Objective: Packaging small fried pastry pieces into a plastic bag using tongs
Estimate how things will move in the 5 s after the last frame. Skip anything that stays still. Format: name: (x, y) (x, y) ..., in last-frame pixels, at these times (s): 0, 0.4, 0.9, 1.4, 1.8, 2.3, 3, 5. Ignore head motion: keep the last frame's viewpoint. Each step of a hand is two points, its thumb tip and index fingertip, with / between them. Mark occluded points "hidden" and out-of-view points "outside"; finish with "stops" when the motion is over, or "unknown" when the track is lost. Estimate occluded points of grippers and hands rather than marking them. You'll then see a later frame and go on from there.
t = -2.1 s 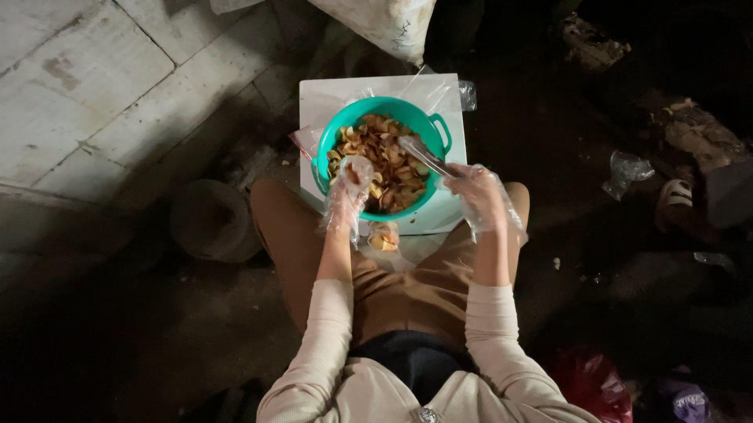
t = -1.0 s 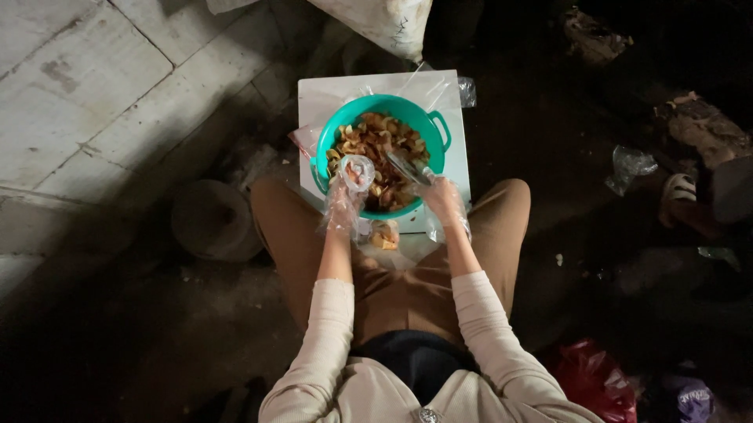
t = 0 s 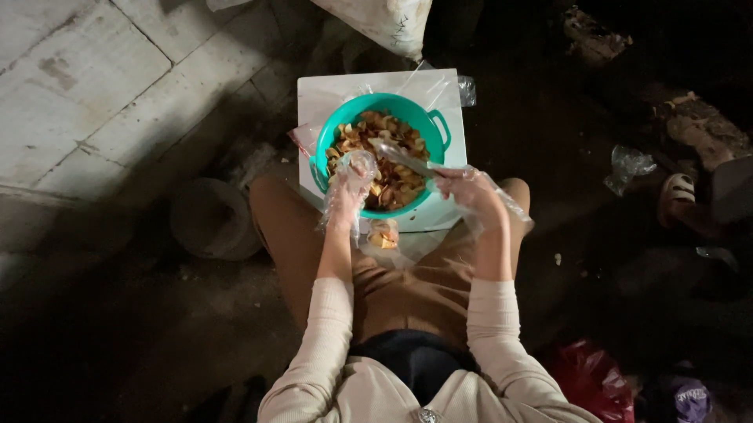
metal tongs: (407, 161) (405, 180) (408, 169) (432, 168) (422, 173) (410, 172) (423, 160) (413, 189)
clear plastic bag of pastry pieces: (366, 193) (373, 198) (370, 195) (366, 195) (365, 196) (367, 197) (368, 199) (379, 205)
left hand: (371, 181)/(346, 160) (381, 175)/(374, 160) (367, 180)/(366, 161) (374, 182)/(348, 160) (350, 177)/(355, 165) (346, 174)/(355, 169) (340, 163)/(362, 161) (380, 170)/(381, 160)
right hand: (432, 179)/(429, 170) (422, 187)/(422, 178) (424, 180)/(427, 172) (439, 183)/(446, 175) (433, 190)/(432, 176) (417, 188)/(425, 187) (436, 178)/(437, 165) (433, 201)/(430, 194)

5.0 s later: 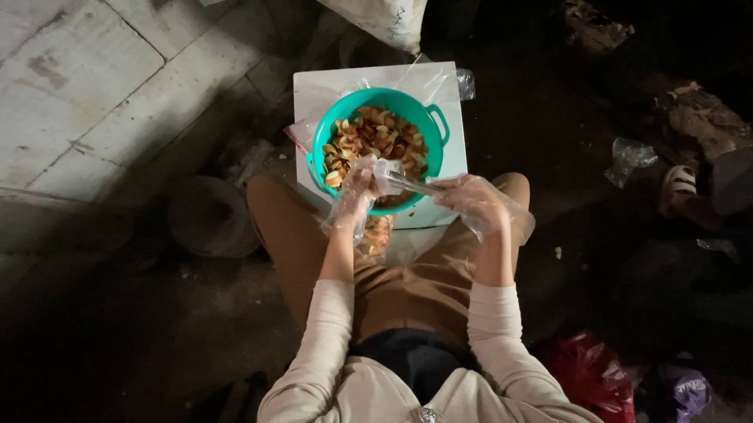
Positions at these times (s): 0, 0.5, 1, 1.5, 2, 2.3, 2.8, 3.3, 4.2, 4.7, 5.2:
metal tongs: (414, 186) (414, 173) (414, 182) (421, 153) (398, 161) (394, 159) (401, 167) (404, 159) (413, 151) (416, 171) (410, 170)
clear plastic bag of pastry pieces: (379, 202) (378, 197) (380, 201) (360, 193) (362, 193) (362, 195) (363, 194) (362, 194) (365, 193) (371, 196) (370, 198)
left hand: (380, 167)/(381, 157) (362, 169)/(377, 160) (384, 185)/(386, 178) (341, 166)/(348, 167) (343, 170)/(350, 165) (342, 171)/(349, 166) (341, 170)/(350, 164) (343, 171)/(350, 164) (346, 165)/(350, 164) (365, 174)/(358, 166) (365, 173)/(376, 157)
right hand: (435, 198)/(432, 190) (425, 189)/(426, 176) (433, 195)/(426, 190) (430, 175)/(433, 164) (395, 172)/(409, 166) (388, 175)/(404, 169) (404, 183)/(412, 164) (412, 165)/(408, 167) (432, 163)/(433, 153) (451, 181)/(442, 169) (430, 175)/(428, 173)

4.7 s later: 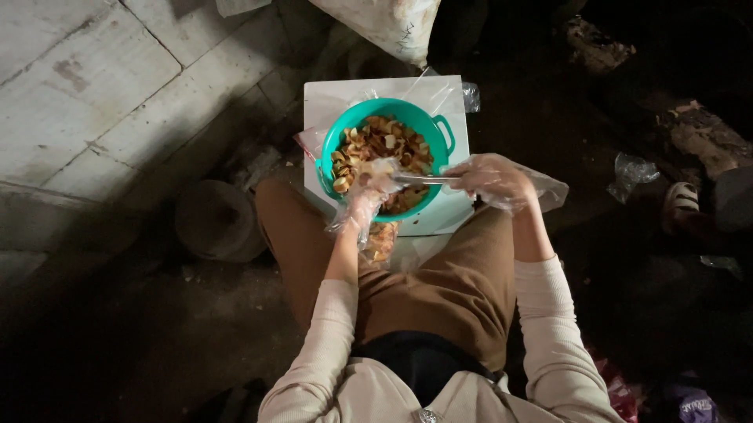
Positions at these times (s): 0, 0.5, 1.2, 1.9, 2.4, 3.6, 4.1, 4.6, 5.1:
metal tongs: (424, 179) (417, 178) (411, 181) (425, 150) (401, 147) (425, 168) (413, 152) (418, 153) (406, 171)
clear plastic bag of pastry pieces: (378, 202) (378, 204) (378, 203) (368, 200) (367, 200) (363, 204) (362, 204) (367, 203) (370, 203)
left hand: (373, 180)/(366, 173) (373, 179)/(384, 164) (378, 184)/(376, 170) (353, 167)/(362, 171) (349, 176)/(357, 170) (342, 180)/(347, 169) (346, 181)/(348, 169) (349, 177)/(353, 170) (345, 171)/(359, 169)
right hand: (458, 188)/(449, 177) (437, 183)/(435, 181) (437, 177)/(433, 174) (434, 182)/(448, 171) (405, 165)/(415, 165) (433, 185)/(435, 166) (426, 162)/(430, 164) (438, 168)/(430, 162) (439, 180)/(434, 168)

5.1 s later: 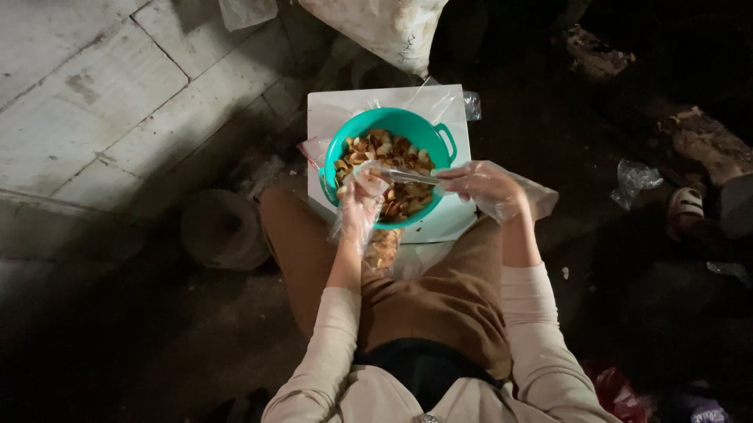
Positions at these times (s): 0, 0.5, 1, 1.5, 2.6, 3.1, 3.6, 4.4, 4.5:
metal tongs: (409, 176) (404, 181) (404, 187) (405, 194) (416, 165) (426, 164) (407, 186) (403, 192) (404, 191)
left hand: (349, 178)/(363, 176) (353, 170)/(368, 177) (350, 180)/(364, 179) (354, 177)/(370, 174) (346, 178)/(356, 176) (348, 177)/(357, 176) (352, 175)/(368, 174) (366, 185)/(363, 174) (368, 186)/(365, 176)
right hand: (443, 185)/(437, 173) (429, 190)/(421, 189) (417, 203)/(416, 189) (431, 205)/(416, 199) (431, 177)/(433, 184) (447, 188)/(436, 178) (455, 199)/(433, 193) (425, 210)/(416, 191) (440, 210)/(421, 198)

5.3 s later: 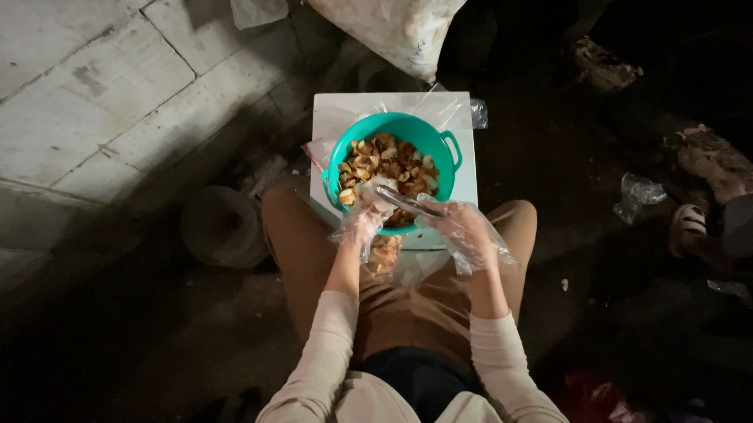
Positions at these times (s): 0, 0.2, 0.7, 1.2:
metal tongs: (408, 202) (413, 204) (420, 184) (422, 183)
left hand: (374, 192)/(376, 190) (377, 188)/(374, 195) (383, 163)/(387, 175) (363, 166)/(393, 165)
right hand: (418, 227)/(418, 210) (430, 212)/(425, 193) (454, 203)/(439, 187) (451, 199)/(445, 187)

